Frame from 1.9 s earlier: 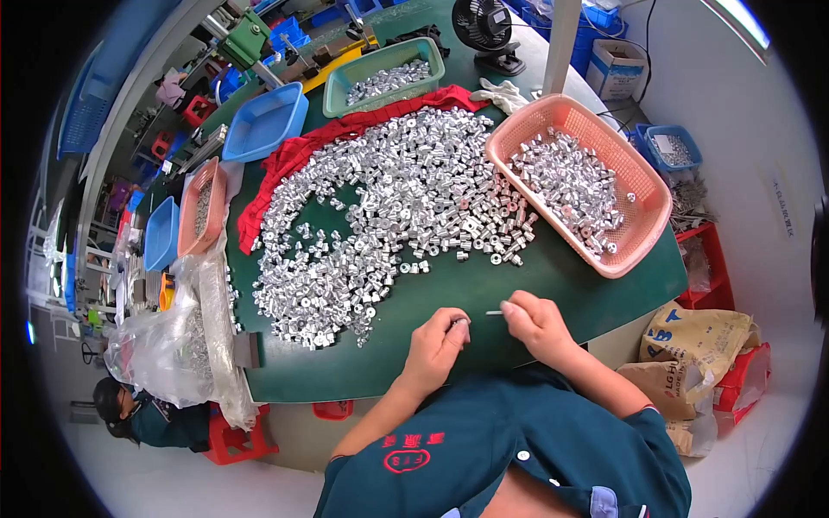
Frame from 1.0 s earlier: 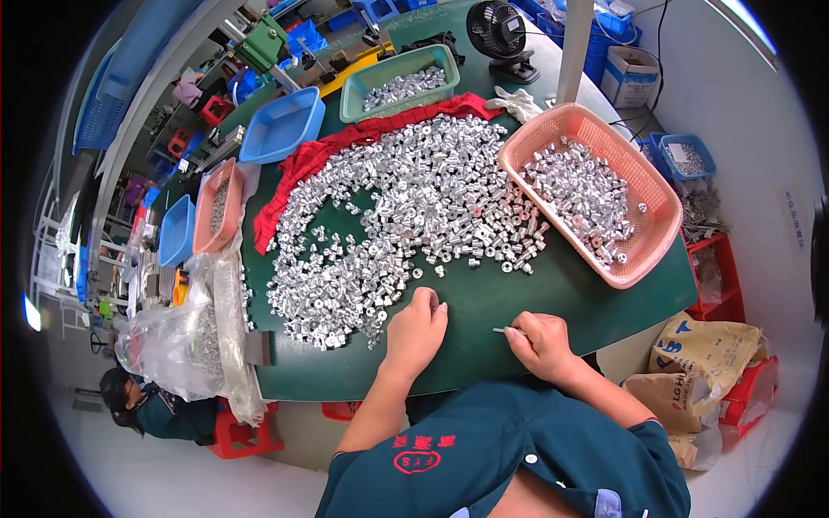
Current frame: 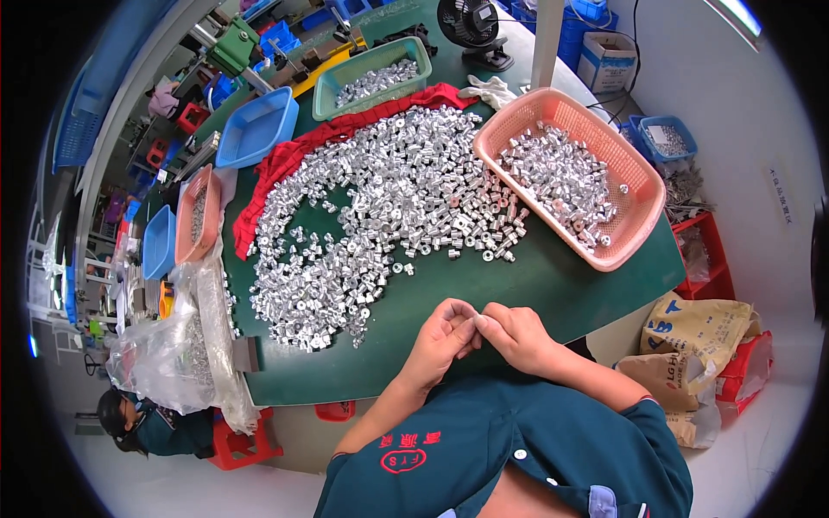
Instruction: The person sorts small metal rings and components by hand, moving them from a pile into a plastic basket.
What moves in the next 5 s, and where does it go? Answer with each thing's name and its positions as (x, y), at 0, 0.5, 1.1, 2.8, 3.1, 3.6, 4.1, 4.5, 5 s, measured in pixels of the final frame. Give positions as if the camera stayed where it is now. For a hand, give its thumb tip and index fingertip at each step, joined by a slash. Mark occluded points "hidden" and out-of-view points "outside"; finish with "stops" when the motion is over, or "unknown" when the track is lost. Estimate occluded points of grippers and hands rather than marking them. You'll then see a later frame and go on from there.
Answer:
thin metal pin tool: (474, 319) (486, 313) (486, 318) (480, 315) (483, 317) (505, 300) stops
small silver metal bushing: (464, 320) (400, 281) hidden hidden hidden hidden hidden hidden hidden
small silver metal bushing: hidden hidden (415, 284) (466, 316) (472, 319) (547, 169) hidden hidden hidden
left hand: (472, 314)/(474, 315) (411, 287)/(413, 285) (423, 284)/(416, 279) (474, 319)/(472, 314) (481, 321)/(477, 309) (555, 178)/(551, 162) (498, 342)/(496, 294) (428, 348)/(390, 308) (401, 271)/(394, 258)
right hand: (475, 321)/(487, 329) (493, 310)/(504, 316) (492, 317)/(504, 319) (486, 316)/(501, 322) (490, 307)/(498, 332) (510, 303)/(524, 304) stops

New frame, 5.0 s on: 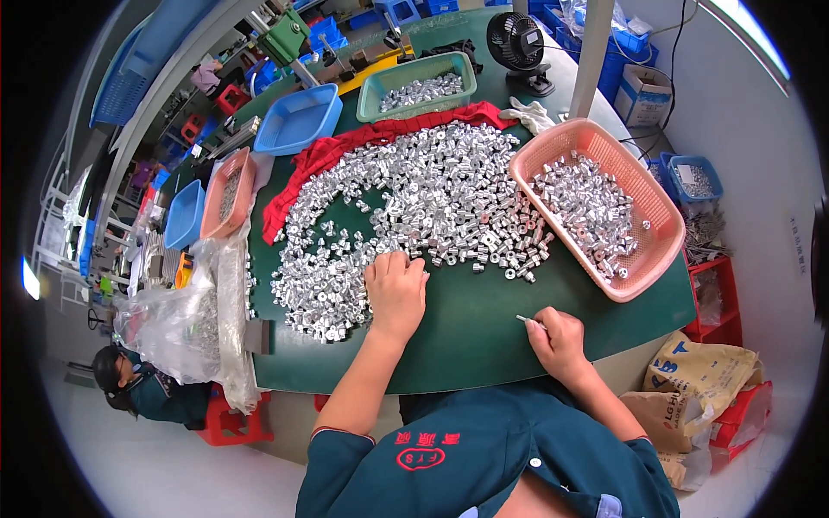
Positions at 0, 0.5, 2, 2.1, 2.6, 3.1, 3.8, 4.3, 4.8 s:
thin metal pin tool: (525, 320) (524, 320) (494, 331) (494, 333) (495, 334) (492, 335) (502, 334) (517, 313) (524, 313)
small silver metal bushing: hidden (466, 309) (480, 329) (481, 331) (480, 333) (482, 333) (494, 335) (510, 311) (420, 179)
left hand: (425, 278)/(420, 264) (470, 314)/(464, 308) (480, 327)/(485, 328) (480, 324)/(484, 330) (486, 332)/(483, 329) (481, 323)/(481, 334) (498, 335)/(494, 326) (513, 300)/(506, 321) (435, 180)/(435, 176)
right hand: (528, 321)/(540, 325) (528, 322)/(539, 328) (499, 336)/(512, 335) (499, 338)/(512, 337) (503, 330)/(511, 346) (497, 333)/(511, 342) (507, 329)/(522, 347) (516, 316)/(530, 319) (527, 313)/(539, 320)

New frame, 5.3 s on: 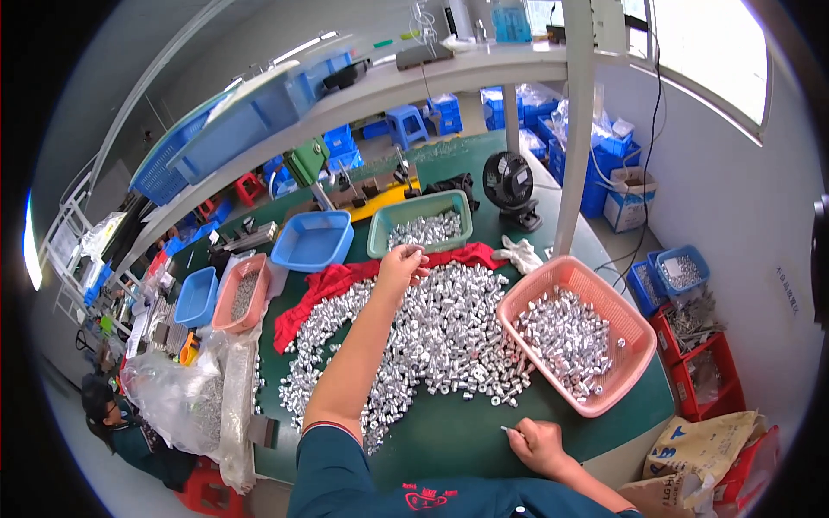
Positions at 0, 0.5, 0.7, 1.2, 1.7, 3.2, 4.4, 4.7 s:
thin metal pin tool: (506, 429) (505, 426) (505, 428) (497, 433) (475, 442) (479, 448) (497, 440) (486, 439)
small silver metal bushing: hidden hidden (462, 397) (461, 427) (463, 438) (471, 446) hidden hidden
small silver metal bushing: hidden hidden hidden hidden hidden hidden (446, 407) (453, 431)
left hand: (416, 251)/(419, 249) (463, 403)/(464, 392) (468, 407)/(462, 397) (457, 415)/(462, 426) (461, 426)/(464, 433) (481, 451)/(479, 440) (448, 415)/(443, 407) (448, 419)/(459, 421)
right hand: (507, 433)/(519, 434) (507, 430)/(519, 432) (507, 432)/(519, 434) (493, 442)/(504, 436) (476, 449)/(487, 451) (482, 441)/(492, 460) (494, 446)/(504, 447) (486, 445)/(497, 445)

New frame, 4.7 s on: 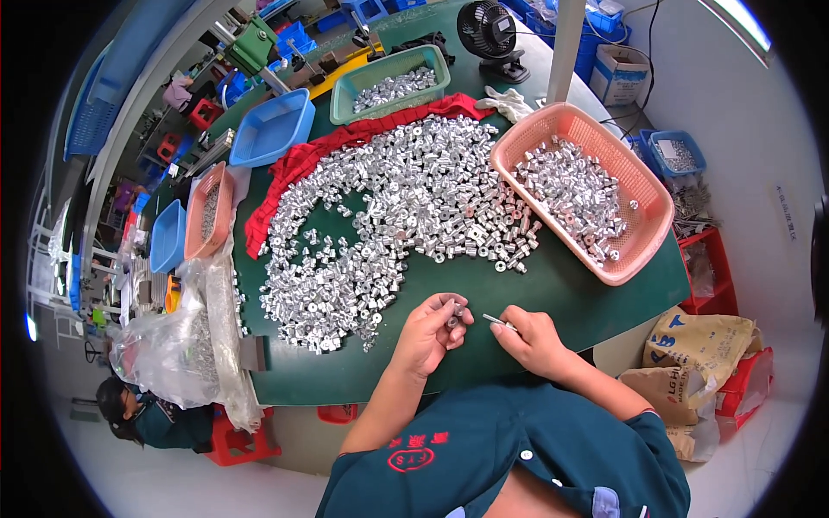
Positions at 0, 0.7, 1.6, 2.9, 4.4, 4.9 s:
small silver metal bushing: (456, 313) (470, 323) hidden hidden hidden hidden
left hand: (449, 300)/(461, 301) (468, 317)/(471, 317) (428, 274)/(432, 273) (466, 310)/(470, 316) (475, 319)/(478, 333) (481, 322)/(477, 335)
right hand: (496, 327)/(507, 327) (487, 331)/(498, 335) (503, 319)/(512, 324) (486, 329)/(499, 335) (492, 334)/(506, 335) (491, 331)/(509, 347)

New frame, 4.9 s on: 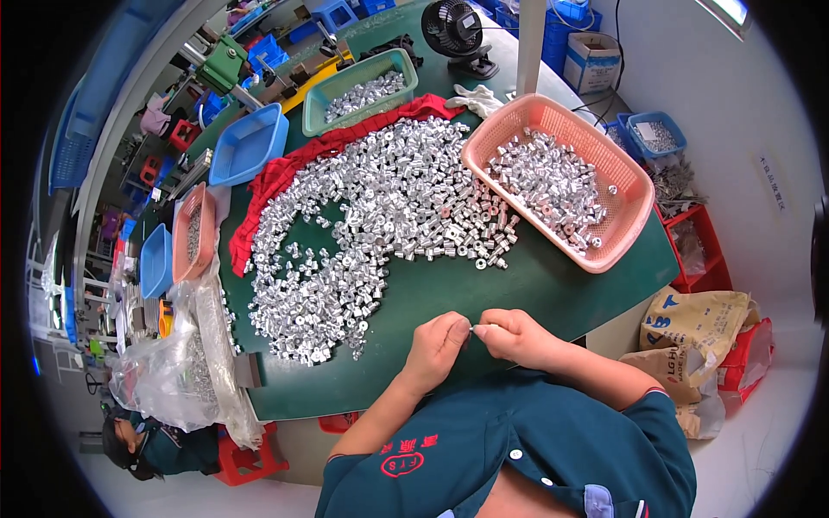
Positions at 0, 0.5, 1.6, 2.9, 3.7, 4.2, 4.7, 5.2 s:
thin metal pin tool: (474, 329) (479, 330) (508, 307) (510, 309) (515, 289) (494, 306) (471, 329) (470, 341)
small silver metal bushing: (466, 328) (471, 331) (558, 194) hidden hidden hidden hidden hidden
small silver metal bushing: hidden hidden hidden (419, 262) (438, 302) (441, 311) (456, 329) (457, 343)
left hand: (466, 321)/(465, 334) (470, 323)/(470, 339) (568, 207)/(564, 188) (437, 284)/(431, 271) (435, 310)/(431, 297) (434, 311)/(444, 301) (456, 332)/(459, 320) (472, 346)/(472, 332)
right hand: (478, 328)/(497, 344) (469, 342)/(485, 336) (509, 313)/(517, 309) (511, 312)/(522, 311) (517, 293)/(528, 289) (497, 312)/(508, 306) (477, 335)/(489, 329) (477, 338)/(487, 343)

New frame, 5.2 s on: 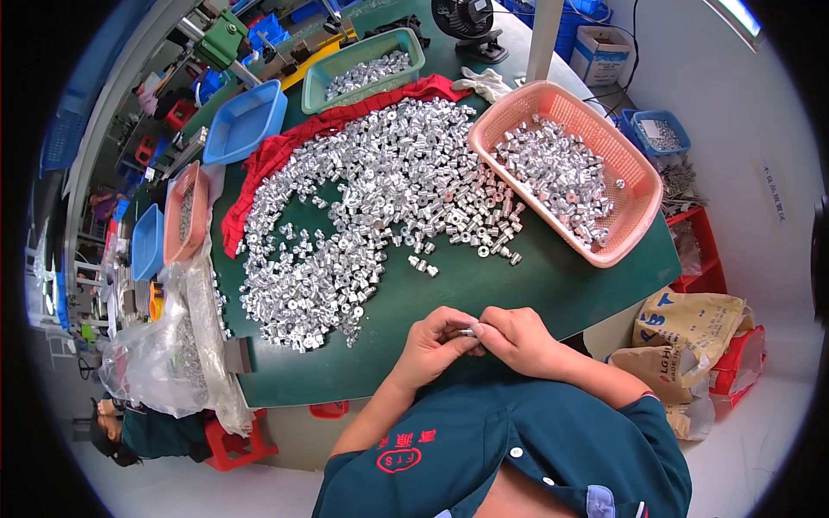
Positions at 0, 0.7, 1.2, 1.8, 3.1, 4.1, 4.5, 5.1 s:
thin metal pin tool: (469, 332) (488, 311) (486, 309) (499, 304) hidden (520, 279) (516, 277) (510, 280)
small silver metal bushing: hidden hidden (408, 279) (479, 312) hidden (495, 284) (498, 282) hidden
left hand: (471, 336)/(472, 322) (412, 277)/(413, 259) (417, 286)/(410, 274) (491, 322)/(478, 308) (498, 278)/(488, 293) (500, 284)/(492, 292) (499, 281)/(499, 276) (471, 263)/(461, 256)
right hand: (477, 329)/(487, 334) (494, 312)/(505, 314) (499, 310)/(507, 312) (506, 300)/(520, 311) (511, 277)/(520, 284) (526, 271)/(531, 280) (520, 269)/(526, 280) (517, 275)/(523, 278)

